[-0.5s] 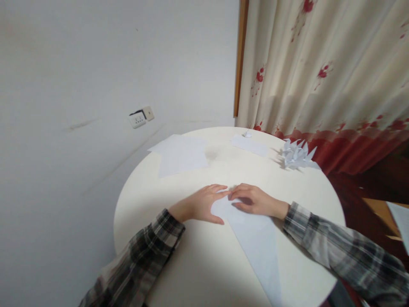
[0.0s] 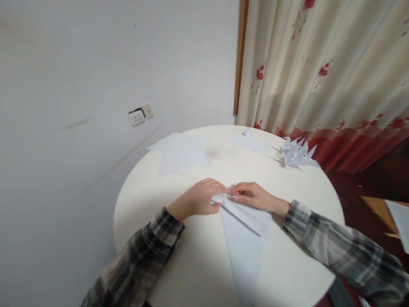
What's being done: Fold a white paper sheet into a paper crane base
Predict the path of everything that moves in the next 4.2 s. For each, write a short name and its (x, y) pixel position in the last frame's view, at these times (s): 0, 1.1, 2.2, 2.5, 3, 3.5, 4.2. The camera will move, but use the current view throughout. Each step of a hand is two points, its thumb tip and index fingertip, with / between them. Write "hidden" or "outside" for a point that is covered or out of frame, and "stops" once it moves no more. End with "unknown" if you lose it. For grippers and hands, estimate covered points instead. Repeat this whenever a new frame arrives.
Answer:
creased white paper sheet: (245, 234) (218, 226) (227, 235) stops
right hand: (235, 199)/(230, 197) (242, 175)/(244, 183) (239, 187)/(238, 182) (238, 187)/(238, 184) (239, 187)/(238, 185) (239, 186)/(240, 189) (240, 186)/(240, 189)

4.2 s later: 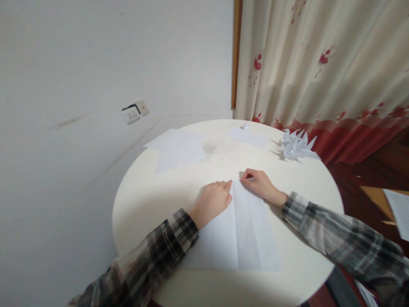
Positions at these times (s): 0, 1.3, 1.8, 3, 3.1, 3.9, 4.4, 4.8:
creased white paper sheet: (232, 227) (232, 226) (232, 226) (232, 221) (232, 221) (254, 196) (251, 208) (243, 218)
left hand: (228, 193)/(232, 184) (228, 193)/(231, 181) (227, 190)/(231, 182) (234, 188)/(235, 183) (234, 189)/(235, 184) (241, 208)/(252, 206) (252, 222)/(253, 205) (235, 199)/(236, 188)
right hand: (242, 179)/(243, 182) (244, 178)/(246, 179) (244, 178)/(243, 176) (245, 172)/(247, 167) (246, 172)/(247, 167) unknown

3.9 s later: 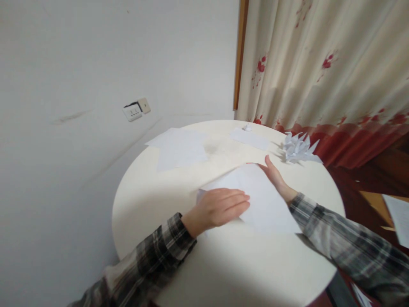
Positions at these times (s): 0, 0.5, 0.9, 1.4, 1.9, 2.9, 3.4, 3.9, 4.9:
creased white paper sheet: (252, 198) (248, 210) (240, 221) (237, 222) (234, 223) (227, 217) (226, 218) (225, 218) (229, 210)
left hand: (237, 210)/(248, 209) (248, 225)/(250, 207) (232, 201)/(233, 189) (228, 196)/(229, 188) (226, 195)/(225, 195) (224, 189)/(229, 180) (223, 188)/(226, 186) (222, 188)/(224, 186) (225, 192)/(226, 178)

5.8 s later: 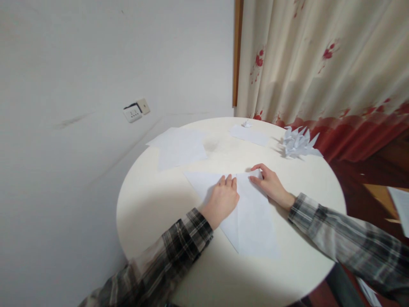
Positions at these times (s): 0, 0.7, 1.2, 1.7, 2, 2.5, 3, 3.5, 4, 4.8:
creased white paper sheet: (240, 208) (240, 208) (240, 207) (240, 207) (238, 199) (240, 198) (239, 198) (239, 197) (239, 194) (240, 193)
left hand: (235, 192)/(236, 179) (235, 192)/(235, 179) (235, 192)/(236, 178) (235, 191)/(236, 178) (233, 184)/(236, 177) (234, 188)/(236, 179) stops
right hand: (252, 178)/(251, 172) (252, 177)/(253, 174) (252, 178)/(253, 172) (251, 177)/(253, 169) (252, 179)/(254, 168) (253, 172)/(255, 166) (253, 178)/(249, 179) (252, 177)/(251, 181) (247, 180)/(251, 187) (240, 180)/(245, 170)

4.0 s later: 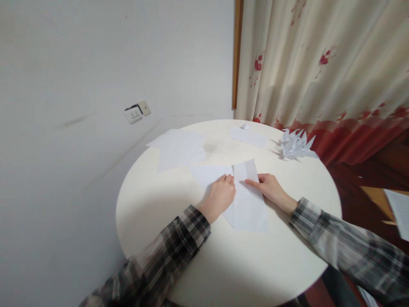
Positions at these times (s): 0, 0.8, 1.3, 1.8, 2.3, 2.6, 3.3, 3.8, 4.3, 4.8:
right hand: (246, 180)/(249, 187) (239, 180)/(243, 170) (240, 180)/(243, 171) (240, 180)/(243, 172) (240, 180)/(242, 172) (240, 180)/(243, 171) (240, 181)/(242, 171) (240, 181)/(242, 172) (243, 175)/(245, 174) (253, 173)/(256, 183)

